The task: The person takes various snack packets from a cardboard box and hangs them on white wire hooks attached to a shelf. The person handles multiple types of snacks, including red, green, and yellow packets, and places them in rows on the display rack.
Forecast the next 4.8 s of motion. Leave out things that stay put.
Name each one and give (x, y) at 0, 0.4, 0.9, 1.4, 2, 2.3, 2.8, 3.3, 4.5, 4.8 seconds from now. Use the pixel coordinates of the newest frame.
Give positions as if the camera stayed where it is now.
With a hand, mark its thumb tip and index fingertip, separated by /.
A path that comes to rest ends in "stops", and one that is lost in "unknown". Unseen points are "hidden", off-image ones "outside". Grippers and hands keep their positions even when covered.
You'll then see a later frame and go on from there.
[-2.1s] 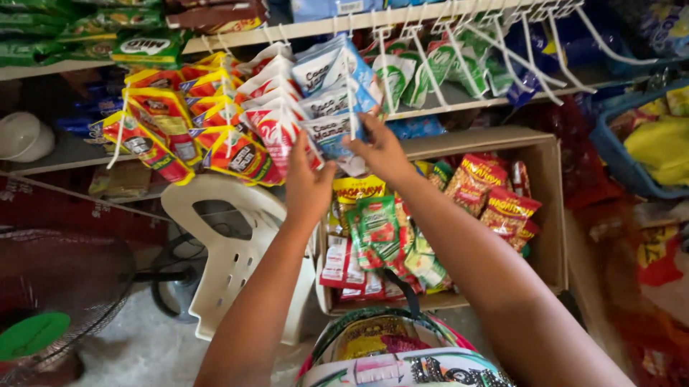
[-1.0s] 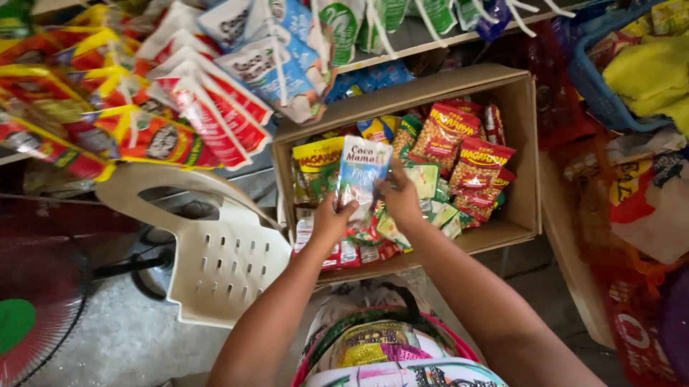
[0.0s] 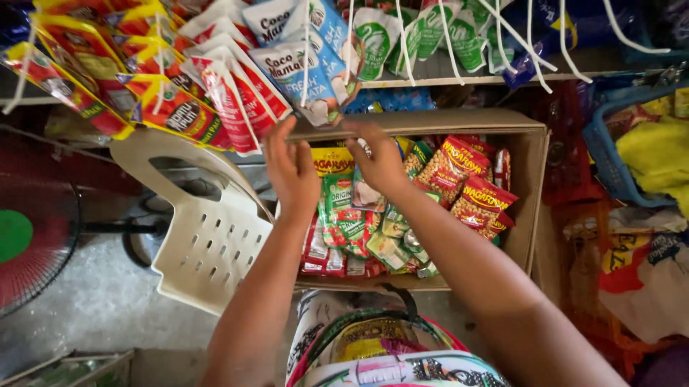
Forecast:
pair of blue Coco Mama pouches: (305, 77) (293, 75) (289, 87) (295, 113) (319, 160) (356, 187) (411, 199) (438, 156) (435, 149) (435, 149)
left hand: (304, 145)/(294, 122) (278, 104)/(237, 54) (272, 100)/(241, 43) (262, 106)/(245, 57) (290, 144)/(274, 113) (362, 215)/(353, 183) (409, 202)/(407, 197) (408, 200)/(413, 168) (361, 161)/(360, 148) (316, 107)/(286, 76)
right hand: (348, 143)/(347, 126) (313, 77)/(321, 28) (301, 61)/(304, 53) (313, 83)/(311, 78) (337, 135)/(337, 131) (386, 159)/(386, 156) (441, 180)/(445, 169) (420, 203)/(426, 167) (408, 162)/(409, 147) (351, 82)/(358, 52)

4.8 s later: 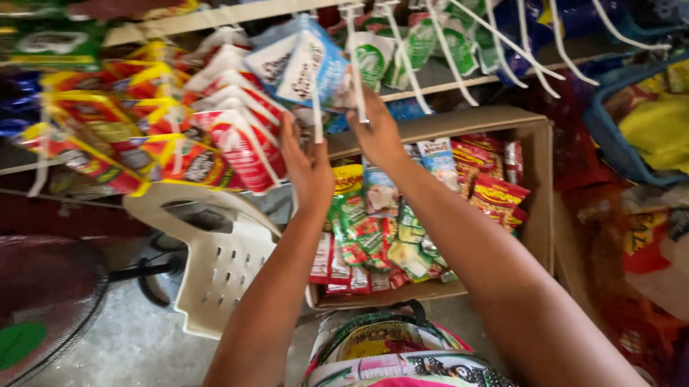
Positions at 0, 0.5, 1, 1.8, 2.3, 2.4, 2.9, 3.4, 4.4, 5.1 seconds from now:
blue Coco Mama pouch: (314, 71) (295, 80) (301, 103) (333, 182) (399, 175) (402, 173) (403, 169) (400, 180) stops
bunch of blue Coco Mama pouches: (274, 60) (274, 60) (274, 60) (274, 60) (274, 60) (274, 60) (274, 60) (274, 60) (297, 76) (300, 105)
left hand: (320, 142)/(290, 117) (304, 119)/(262, 89) (311, 144)/(282, 108) (351, 225)/(319, 188) (396, 205)/(375, 175) (397, 209)/(383, 176) (394, 217)/(395, 193) (316, 144)/(292, 116) (308, 121)/(273, 84) (314, 129)/(276, 90)
right hand: (350, 113)/(353, 85) (317, 72)/(319, 47) (324, 99)/(318, 89) (354, 171)/(347, 161) (412, 193)/(418, 170) (406, 201)/(410, 179) (410, 206)/(411, 191) (344, 124)/(351, 95) (313, 59)/(323, 48) (320, 84)/(316, 77)

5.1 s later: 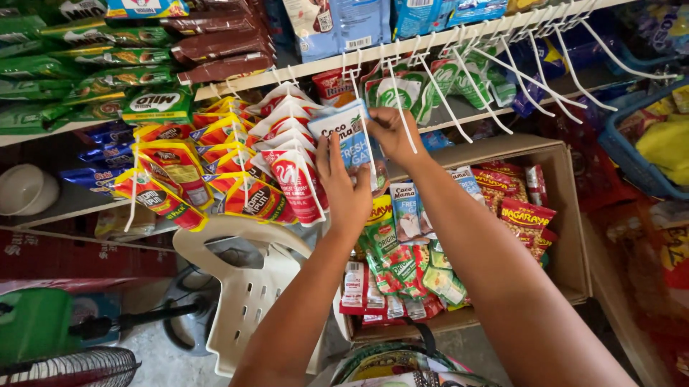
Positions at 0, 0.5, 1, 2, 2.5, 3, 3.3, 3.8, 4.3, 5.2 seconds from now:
bunch of blue Coco Mama pouches: (350, 145) (361, 184) (370, 202) (392, 241) (451, 232) (504, 207) (503, 200) (527, 205) (528, 207) (525, 213)
left hand: (365, 166)/(332, 133) (357, 192)/(320, 163) (361, 200)/(330, 171) (369, 226)/(353, 215) (447, 241)/(427, 218) (509, 208)/(494, 200) (511, 201)/(489, 194) (493, 207)/(494, 194) (495, 229)/(489, 202) (377, 200)/(379, 196)
right hand: (364, 125)/(360, 119) (375, 155)/(371, 151) (382, 171)/(376, 164) (398, 215)/(393, 212) (469, 210)/(466, 214) (531, 183)/(528, 184) (529, 174)/(524, 171) (505, 231)/(508, 205) (504, 236)/(499, 211) (447, 213)/(443, 205)

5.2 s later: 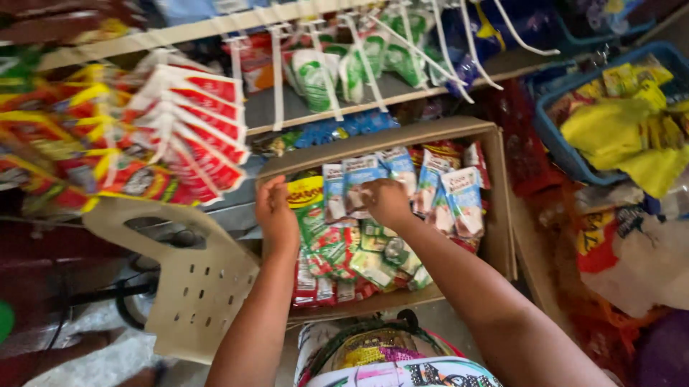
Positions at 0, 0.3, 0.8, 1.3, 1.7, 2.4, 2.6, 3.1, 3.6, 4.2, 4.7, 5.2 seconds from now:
red Silver Swan soy sauce pouch: (185, 170) (185, 170) (153, 161) (170, 189) (250, 202) (329, 204) (318, 208) (315, 196) stops
bunch of red soy sauce pouches: (202, 142) (202, 142) (202, 142) (202, 142) (202, 142) (202, 142) (202, 142) (202, 142) (157, 149) (162, 166) (159, 205) (238, 228)
left hand: (281, 183)/(286, 178) (207, 186)/(199, 178) (155, 178)/(137, 155) (167, 208)/(162, 193) (249, 228)/(245, 209) (328, 222)/(311, 202) (333, 235)/(332, 219) (272, 212)/(273, 205) (154, 178)/(115, 146) (164, 185)/(129, 149) (175, 206)/(152, 176) (257, 228)/(262, 212)
right hand: (364, 197)/(362, 188) (256, 180)/(255, 171) (156, 173)/(169, 153) (171, 189)/(172, 183) (258, 196)/(255, 190) (339, 240)/(336, 215) (339, 250)/(336, 224) (297, 213)/(292, 198) (181, 134)/(169, 98) (189, 141)/(190, 135) (178, 182)/(183, 180) (261, 200)/(262, 201)

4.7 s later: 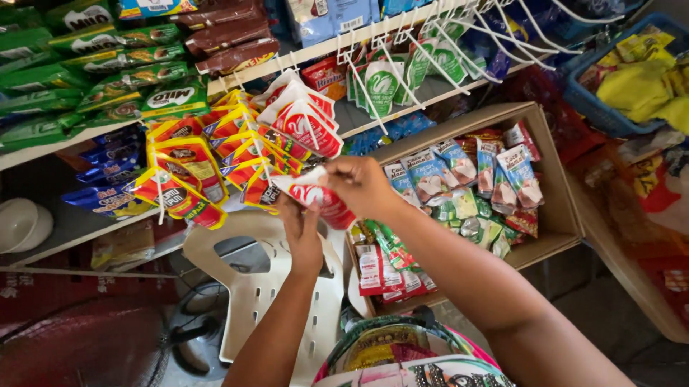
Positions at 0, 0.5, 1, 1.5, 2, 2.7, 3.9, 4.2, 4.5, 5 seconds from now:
bunch of red soy sauce pouches: (321, 198) (366, 218) (429, 201) (457, 177) (460, 174) (461, 191) stops
bunch of red soy sauce pouches: (307, 124) (307, 124) (307, 124) (307, 124) (307, 124) (307, 124) (306, 131) (307, 150) (311, 170) (356, 182)
left hand: (315, 204)/(287, 183) (364, 223)/(361, 210) (424, 200)/(424, 203) (443, 186)/(446, 172) (431, 211)/(438, 191) (332, 191)/(322, 170) (315, 159)/(282, 138) (315, 160)/(280, 143) (311, 179)/(283, 160) (357, 210)/(342, 183)
right hand: (323, 180)/(323, 179) (379, 191)/(377, 193) (436, 199)/(433, 189) (443, 205)/(452, 179) (441, 211)/(446, 180) (358, 179)/(353, 160) (309, 118)/(311, 114) (312, 141)/(316, 140) (315, 155)/(314, 154) (367, 156)/(360, 156)

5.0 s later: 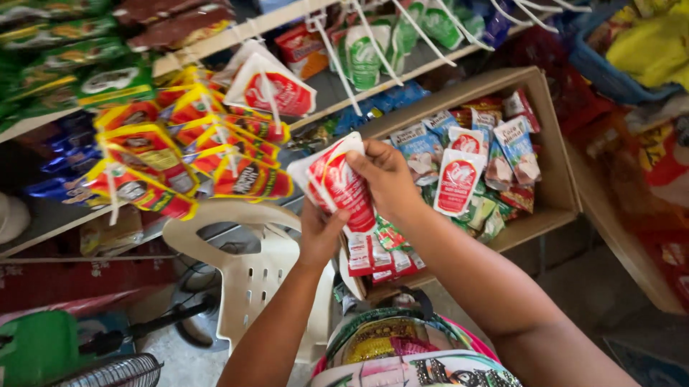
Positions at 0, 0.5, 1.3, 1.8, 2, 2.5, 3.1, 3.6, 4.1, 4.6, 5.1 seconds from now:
bunch of red soy sauce pouches: (340, 185) (437, 185) (478, 127) (481, 135) stops
bunch of red soy sauce pouches: (269, 88) (269, 88) (269, 88) (269, 88) (269, 88) (259, 96) (264, 113) (269, 128) (310, 169) (352, 209) (420, 222)
white wire hook: (267, 86) (267, 86) (267, 86) (267, 86) (267, 86) (260, 104) (249, 105) (250, 89) (260, 99) (313, 145) (374, 156)
left hand: (344, 211)/(328, 181) (431, 196)/(422, 187) (450, 176)/(453, 158) (369, 166)/(367, 153) (320, 158)/(310, 148) (279, 153)/(268, 136) (284, 163)/(274, 143) (278, 147)/(275, 137) (283, 152)/(261, 126) (330, 177)/(326, 180) (384, 169)/(389, 174)
right hand: (351, 155)/(344, 155) (439, 192)/(441, 183) (455, 173)/(468, 147) (410, 172)/(401, 165) (348, 159)/(342, 141) (270, 90)/(274, 59) (263, 98)/(267, 95) (282, 128)/(275, 118) (299, 154)/(289, 142) (349, 196)/(346, 191) (425, 208)/(421, 210)

